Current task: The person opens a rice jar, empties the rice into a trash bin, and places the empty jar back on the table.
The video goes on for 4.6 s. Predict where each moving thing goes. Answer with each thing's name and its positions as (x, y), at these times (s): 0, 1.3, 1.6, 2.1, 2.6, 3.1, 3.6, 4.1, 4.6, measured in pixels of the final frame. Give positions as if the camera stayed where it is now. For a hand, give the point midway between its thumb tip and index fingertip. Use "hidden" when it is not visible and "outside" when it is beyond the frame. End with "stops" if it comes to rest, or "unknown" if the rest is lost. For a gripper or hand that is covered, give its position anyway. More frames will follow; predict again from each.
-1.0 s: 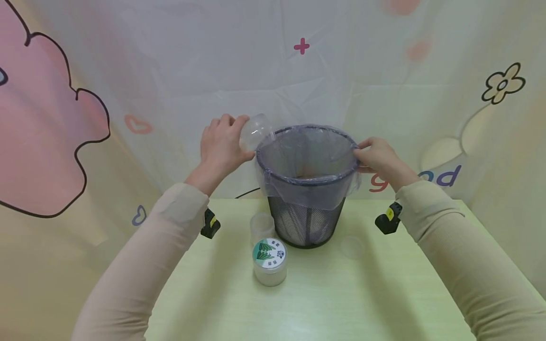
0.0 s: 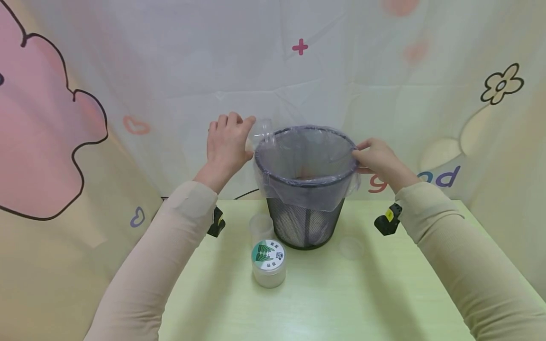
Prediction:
tall clear plastic jar: (256, 136) (263, 138) (264, 138) (265, 139) (267, 140) (268, 139) (269, 139) stops
left hand: (257, 138) (264, 138) (263, 137) (263, 131) (265, 131) (266, 131) (268, 130) stops

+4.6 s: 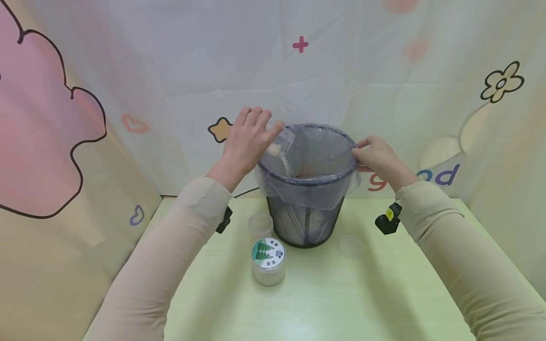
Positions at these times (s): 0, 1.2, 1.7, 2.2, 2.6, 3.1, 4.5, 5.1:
tall clear plastic jar: (273, 136) (274, 136) (274, 133) (277, 135) (279, 140) (278, 141) (284, 138) (280, 133)
left hand: (271, 129) (279, 136) (282, 139) (285, 140) (281, 140) (275, 137) (285, 134) (287, 126)

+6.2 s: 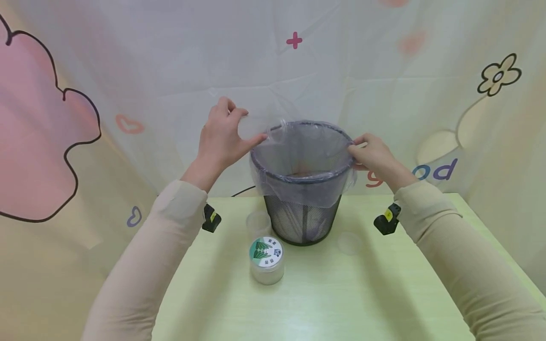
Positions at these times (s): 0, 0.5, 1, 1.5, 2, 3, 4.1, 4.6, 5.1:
tall clear plastic jar: (260, 126) (240, 135) (224, 153) (221, 164) (217, 186) (212, 216) (219, 214) stops
left hand: (258, 129) (240, 140) (225, 157) (221, 168) (222, 191) (219, 217) (225, 213) (224, 213) (220, 218)
right hand: (349, 149) (348, 148) (348, 146) (354, 150) (357, 175) (349, 208) (339, 234) (337, 239) (336, 242)

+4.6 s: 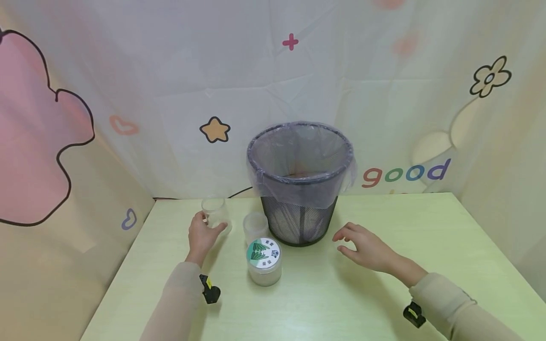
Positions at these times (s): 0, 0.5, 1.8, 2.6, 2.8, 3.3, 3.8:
left hand: (221, 215) (216, 220) (251, 259) (264, 258) (265, 258) (266, 255) (269, 255)
right hand: (334, 240) (333, 243) (322, 244) (314, 243) (312, 244) (310, 243) (308, 241)

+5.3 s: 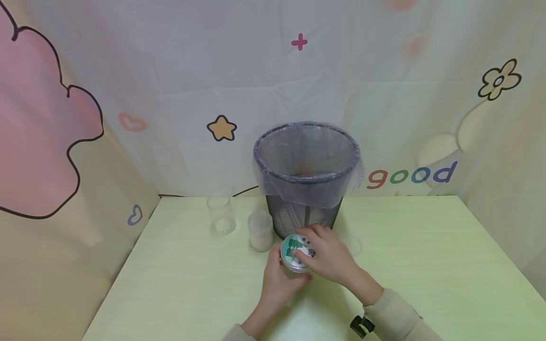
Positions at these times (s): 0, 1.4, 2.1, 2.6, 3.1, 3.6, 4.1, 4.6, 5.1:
right hand: (295, 238) (291, 246) (292, 244) (292, 245) (293, 250) (293, 251) (290, 243) (290, 243) (293, 246)

